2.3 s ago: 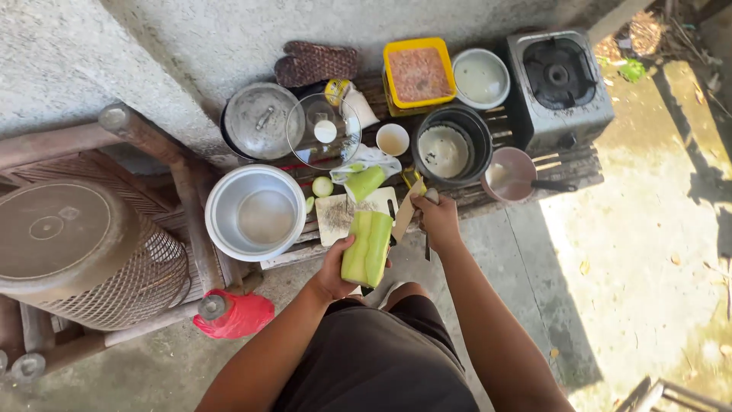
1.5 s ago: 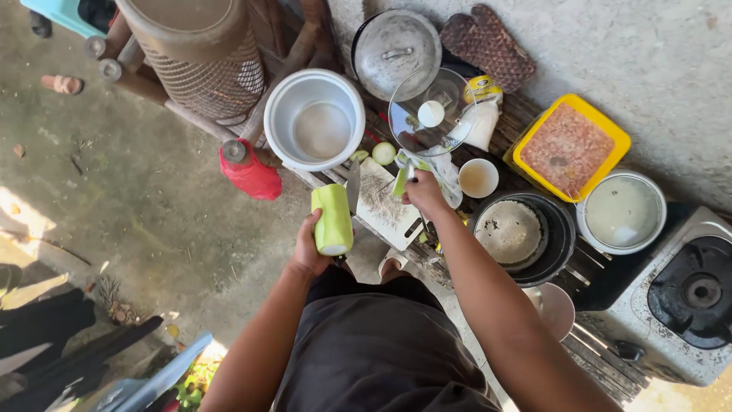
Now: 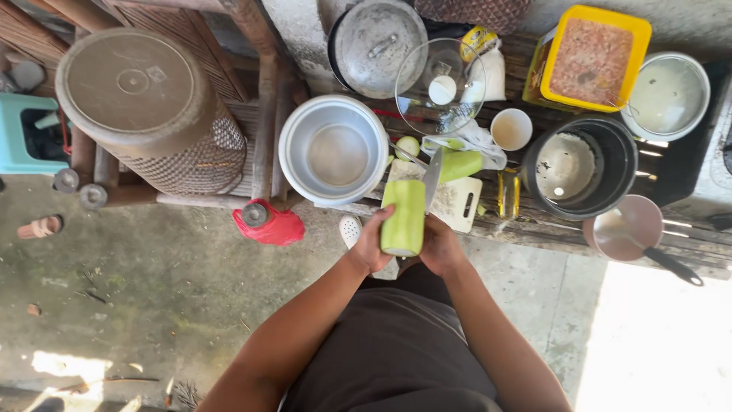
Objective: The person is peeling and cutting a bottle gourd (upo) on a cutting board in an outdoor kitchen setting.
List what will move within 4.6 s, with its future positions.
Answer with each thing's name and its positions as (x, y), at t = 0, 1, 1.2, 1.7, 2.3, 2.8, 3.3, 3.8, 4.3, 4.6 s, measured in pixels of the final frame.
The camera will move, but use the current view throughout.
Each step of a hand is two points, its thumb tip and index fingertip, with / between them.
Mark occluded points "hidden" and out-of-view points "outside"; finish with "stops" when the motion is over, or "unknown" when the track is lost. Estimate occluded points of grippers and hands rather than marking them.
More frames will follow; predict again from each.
thick cylindrical bottle gourd piece: (403, 217) (425, 211) (396, 194) (389, 189) (409, 198) (410, 197) (430, 171) (404, 158) (396, 171) (428, 169)
tapered bottle gourd piece: (460, 165) (460, 165) (459, 164) (439, 178) (441, 214) stops
black-handled kitchen knife: (431, 183) (622, 219) (564, 130) (485, 112) (510, 116) (518, 71) (633, 24) (542, 92) (499, 110) (524, 92)
left hand: (386, 205)/(410, 206) (415, 205)/(432, 201) (380, 191)/(409, 186) (374, 176)/(400, 178) (402, 184)/(420, 190) (401, 190)/(418, 191) (422, 162)/(434, 162) (391, 149)/(414, 148) (386, 157)/(397, 157) (425, 155)/(430, 154)
right hand: (424, 216)/(410, 209) (493, 177)/(492, 178) (475, 172)/(483, 161) (451, 190)/(456, 169) (465, 192)/(466, 193) (461, 159)/(466, 152) (484, 143)/(484, 140) (470, 196)/(469, 182) (457, 180)/(457, 173) (465, 151)/(471, 141)

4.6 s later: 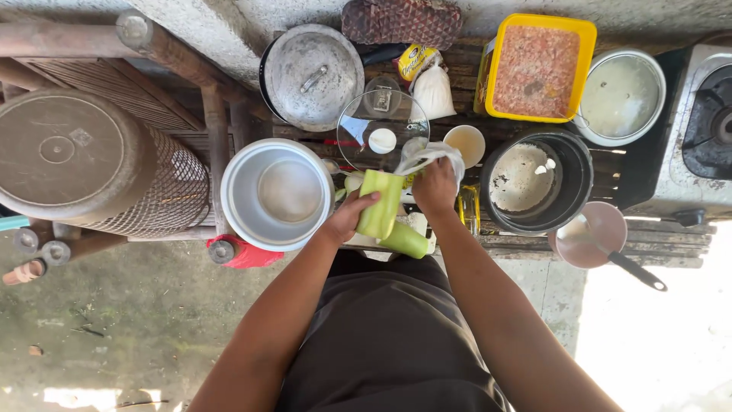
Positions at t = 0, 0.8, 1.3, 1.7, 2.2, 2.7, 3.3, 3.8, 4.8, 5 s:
thick cylindrical bottle gourd piece: (380, 204) (389, 183) (396, 178) (404, 177) (408, 180) (409, 190) (420, 218) (388, 193) (386, 206) (388, 204)
black-handled kitchen knife: (412, 198) (476, 165) stops
thin white plastic bag: (429, 160) (437, 160) (437, 160) (439, 152) (446, 161) (449, 176) (439, 181) (428, 194) (434, 197) (425, 181)
small yellow seasoning packet: (415, 180) (415, 180) (415, 180) (415, 180) (415, 180) (415, 180) (415, 180) (415, 180) (415, 180) (418, 200)
white garlic bulb: hidden hidden hidden hidden hidden hidden hidden hidden (428, 132) (421, 147)
left hand: (373, 192)/(382, 185) (384, 169)/(398, 171) (389, 166)/(404, 167) (393, 164)/(411, 165) (393, 164)/(416, 165) (398, 175)/(419, 178) (408, 202)/(425, 205) (376, 182)/(393, 179) (376, 196)/(391, 194) (377, 194)/(393, 193)
right hand: (421, 174)/(426, 162) (463, 162)/(452, 155) (446, 120)/(455, 120) (422, 168)/(427, 166) (413, 175)/(426, 157) (421, 187)/(429, 176) (420, 197)/(427, 186) (422, 206)/(432, 196) (434, 155)/(436, 149) (426, 207)/(419, 200)

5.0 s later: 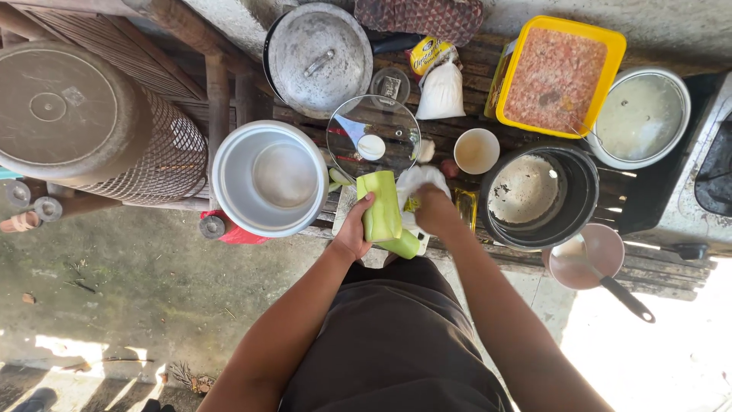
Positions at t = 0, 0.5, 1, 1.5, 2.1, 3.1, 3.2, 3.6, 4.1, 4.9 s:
thick cylindrical bottle gourd piece: (380, 206) (366, 210) (372, 227) (377, 224) (348, 231) (313, 254) (308, 260) (307, 275) (323, 272) (317, 273)
thin white plastic bag: (421, 187) (415, 207) (415, 207) (417, 208) (351, 212) stops
small yellow seasoning packet: (412, 205) (435, 195) (450, 136) (438, 127) stops
left hand: (370, 195)/(387, 195) (360, 198)/(376, 197) (367, 217)/(372, 209) (381, 218)/(373, 194) (340, 223)/(350, 208) (293, 248)/(315, 231) (286, 258)/(309, 239) (283, 273)/(309, 251) (300, 274)/(324, 251) (295, 277)/(316, 253)
right hand: (420, 212)/(414, 204) (431, 202)/(432, 189) (448, 150)/(457, 139) (430, 212)/(445, 181) (444, 232)/(446, 227) (426, 181)/(427, 175) (424, 175)/(426, 169) (426, 176)/(422, 168) (420, 158)/(422, 154) (411, 150)/(418, 148)

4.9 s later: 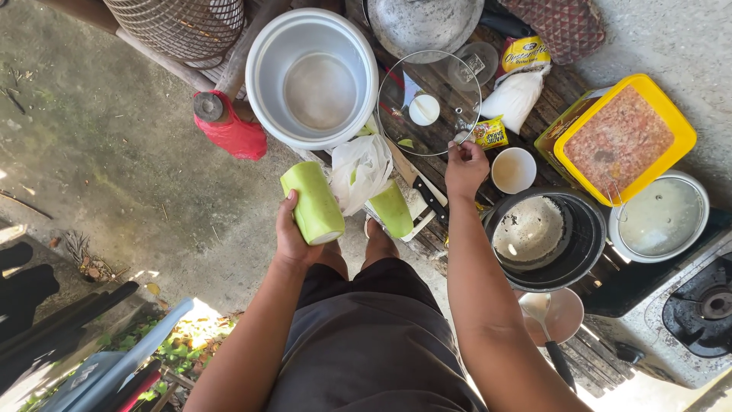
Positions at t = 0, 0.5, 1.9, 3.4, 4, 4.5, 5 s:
thick cylindrical bottle gourd piece: (312, 203) (313, 206) (303, 199) (280, 205) (283, 203) (282, 196) (275, 184)
left hand: (291, 194)/(320, 184) (292, 195)/(322, 187) (281, 191)/(306, 182) (260, 194)/(286, 188) (265, 188)/(292, 188) (264, 180)/(294, 183) (258, 168)/(289, 167)
right hand: (453, 143)/(459, 145) (456, 139)/(459, 146) (409, 149)/(406, 135) (356, 141)/(358, 130) (368, 142)/(363, 131) (362, 180)/(364, 172) (361, 192)/(363, 165)

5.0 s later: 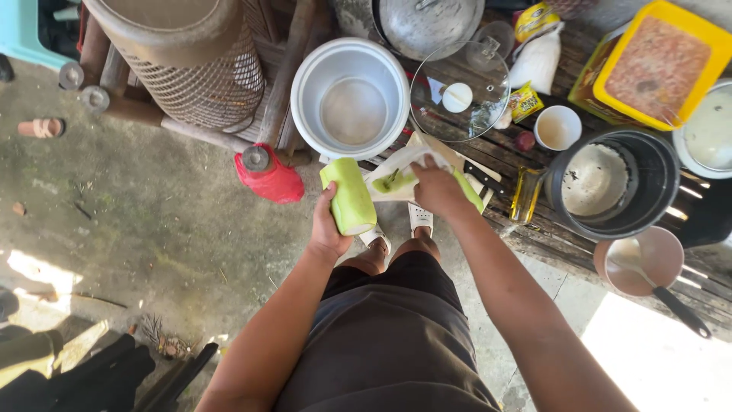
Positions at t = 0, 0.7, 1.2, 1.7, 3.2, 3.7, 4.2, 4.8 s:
thick cylindrical bottle gourd piece: (348, 197) (362, 184) (415, 176) (407, 134) (407, 160) (408, 160) (408, 159) (406, 165)
tapered bottle gourd piece: (469, 192) (479, 179) (499, 169) (506, 142) (519, 150) stops
black-handled kitchen knife: (471, 169) hidden hidden hidden (449, 177) (430, 186) (423, 167) (418, 178)
thin white plastic bag: (397, 175) (450, 150) stops
round gourd end scraps: (395, 181) hidden hidden (448, 135) stops
left hand: (332, 185)/(354, 180) (354, 173)/(369, 170) (407, 160)/(421, 165) (406, 117)/(417, 123) (397, 137)/(416, 141) (393, 133)/(413, 139) (395, 133)/(417, 147) (398, 138)/(419, 153)
right hand: (420, 188)/(414, 164) (472, 187)/(485, 158) (487, 193)/(509, 167) (497, 165)/(521, 135) (466, 186)/(465, 177) (433, 200)/(445, 196) (426, 185)/(440, 185) (422, 190)/(437, 189)

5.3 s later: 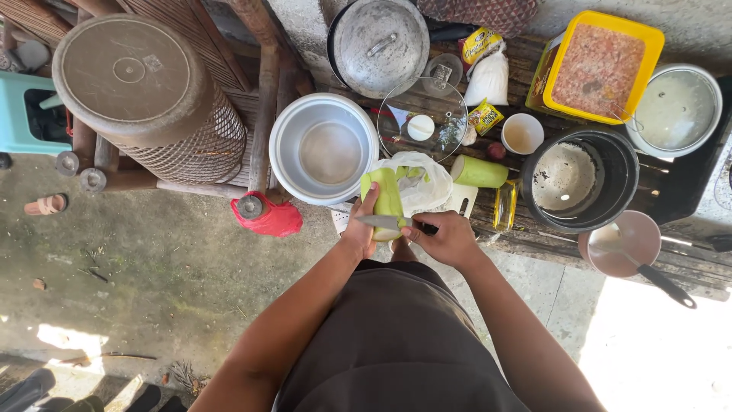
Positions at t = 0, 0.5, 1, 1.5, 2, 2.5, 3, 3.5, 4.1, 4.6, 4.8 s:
thick cylindrical bottle gourd piece: (383, 204) (380, 204) (384, 208) (385, 212) (390, 211) (388, 213) (381, 211) (379, 220) (383, 229) (375, 215) (376, 219)
black-handled kitchen knife: (395, 223) (386, 210) (396, 215) (400, 215) (403, 213) (398, 201) (398, 197) (395, 200) (422, 196) (459, 205) (457, 202)
left hand: (372, 184)/(386, 188) (370, 185)/(384, 192) (370, 187)/(390, 196) (374, 193)/(392, 198) (377, 188)/(401, 198) (378, 194)/(396, 198) (369, 191)/(390, 198) (367, 196)/(386, 205) (376, 202)/(396, 214) (357, 196)/(384, 198) (365, 202)/(376, 192)
right hand: (402, 233)/(415, 226) (394, 221)/(405, 215) (405, 222)/(415, 215) (409, 221)/(420, 212) (411, 224)/(420, 216) (404, 212)/(413, 209) (403, 208)/(413, 210) (400, 209)/(411, 213) (423, 202)/(428, 209) (447, 213)/(459, 213) (449, 214)/(459, 213)

